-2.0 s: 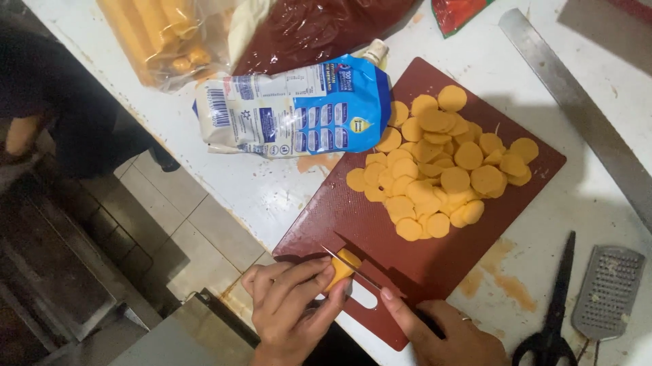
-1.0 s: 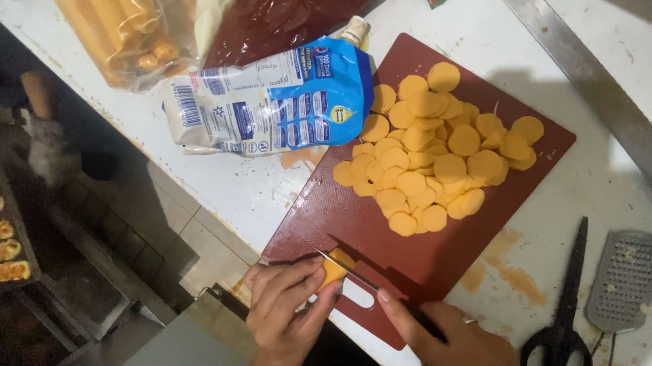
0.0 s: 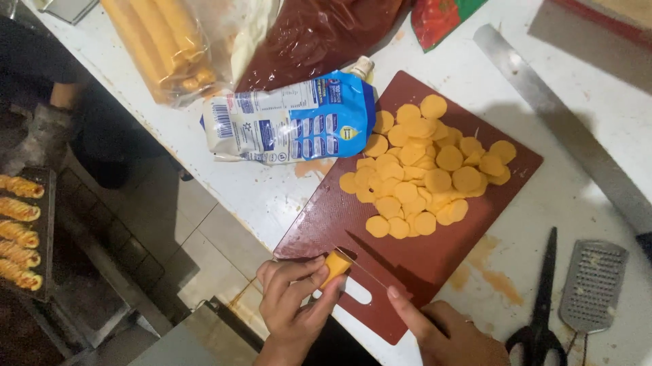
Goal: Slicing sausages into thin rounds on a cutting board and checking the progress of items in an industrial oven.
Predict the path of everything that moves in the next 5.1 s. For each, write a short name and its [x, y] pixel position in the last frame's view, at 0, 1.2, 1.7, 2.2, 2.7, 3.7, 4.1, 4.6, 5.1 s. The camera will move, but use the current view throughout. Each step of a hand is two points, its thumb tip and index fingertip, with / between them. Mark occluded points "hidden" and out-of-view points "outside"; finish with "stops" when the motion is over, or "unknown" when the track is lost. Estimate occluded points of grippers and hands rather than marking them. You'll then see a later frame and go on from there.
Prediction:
small black-handled knife: [385, 288] [363, 290] [363, 284] [403, 280] [375, 294] [372, 286] [402, 289] [376, 293] [368, 289]
right hand: [416, 363]/[396, 286] [396, 361]/[376, 291] [415, 346]/[377, 284] [440, 364]/[414, 287] outside/[384, 292] [427, 348]/[386, 288] [449, 364]/[415, 296] outside/[385, 296] [403, 351]/[381, 291]

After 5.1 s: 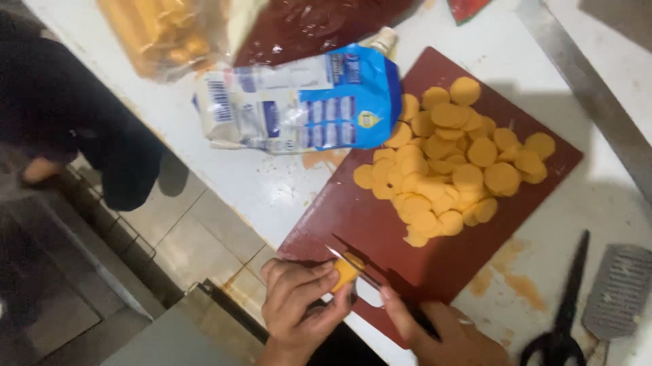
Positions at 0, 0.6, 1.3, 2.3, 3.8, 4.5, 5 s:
small black-handled knife: [377, 286] [417, 284] [389, 292] [400, 292] [411, 285] [391, 293] [368, 279]
right hand: [412, 350]/[392, 289] [471, 353]/[435, 294] [409, 364]/[402, 293] [449, 351]/[417, 294] outside/[422, 293] [432, 358]/[405, 295] [421, 335]/[385, 283]

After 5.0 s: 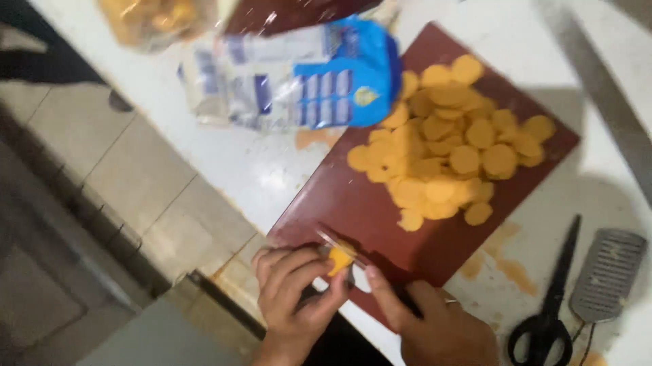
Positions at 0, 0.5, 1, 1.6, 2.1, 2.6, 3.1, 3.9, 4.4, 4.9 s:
small black-handled knife: [364, 264] [423, 272] [386, 281] [373, 281] [430, 268] [383, 289] [370, 282] [437, 260] [431, 267] [468, 274]
short orange sausage piece: [339, 259] [342, 259] [345, 257] [345, 256] [347, 259] [350, 258] [345, 256] [345, 263] [353, 274] [353, 274]
left hand: [346, 262]/[332, 265] [347, 265]/[334, 267] [348, 262]/[336, 264] [349, 264]/[337, 264] [351, 265]/[335, 266] [352, 264]/[339, 266] [350, 262]/[337, 262] [353, 268]/[338, 268] [404, 281]/[386, 268] [416, 247]/[421, 234]
right hand: [415, 319]/[381, 268] [457, 350]/[435, 279] [437, 335]/[400, 282] [418, 346]/[389, 282] [450, 357]/[430, 280] [412, 343]/[400, 288] [426, 334]/[389, 285] [474, 326]/[450, 268] [485, 331]/[440, 270] [500, 342]/[498, 273]

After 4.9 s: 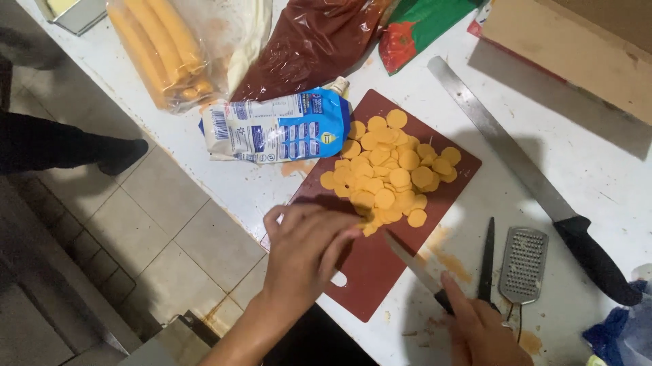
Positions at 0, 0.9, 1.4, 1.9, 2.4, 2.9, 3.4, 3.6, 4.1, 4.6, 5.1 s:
small black-handled knife: [423, 274] [460, 257] [406, 269] [358, 279] [365, 277] [359, 282] [357, 277] [351, 274] [353, 288] [350, 278] [347, 268]
short orange sausage piece: [320, 264] [320, 264] [320, 264] [325, 255] [328, 243] stops
left hand: [359, 236]/[361, 227] [382, 212]/[382, 190] [338, 283]/[313, 264] [328, 259]/[317, 259] [332, 247]/[321, 247] stops
right hand: [452, 330]/[445, 271] [472, 294]/[472, 260] [433, 333]/[419, 282] [380, 319]/[369, 280] [386, 315]/[372, 283] [388, 333]/[367, 294] [385, 321]/[368, 281] [384, 328]/[364, 278] [380, 333]/[367, 295] [379, 322]/[362, 280] [385, 310]/[360, 268]

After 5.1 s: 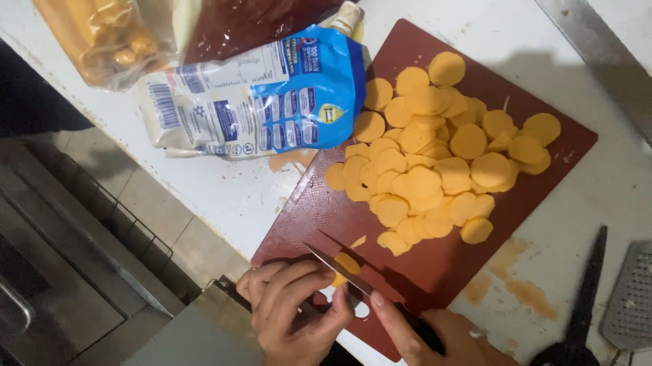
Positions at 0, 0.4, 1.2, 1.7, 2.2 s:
small black-handled knife: [369, 291] [388, 291] [378, 297] [376, 291] [372, 279]
right hand: [422, 350]/[386, 295] [432, 356]/[400, 294] [411, 362]/[393, 305] [420, 365]/[392, 300] [432, 358]/[388, 284]

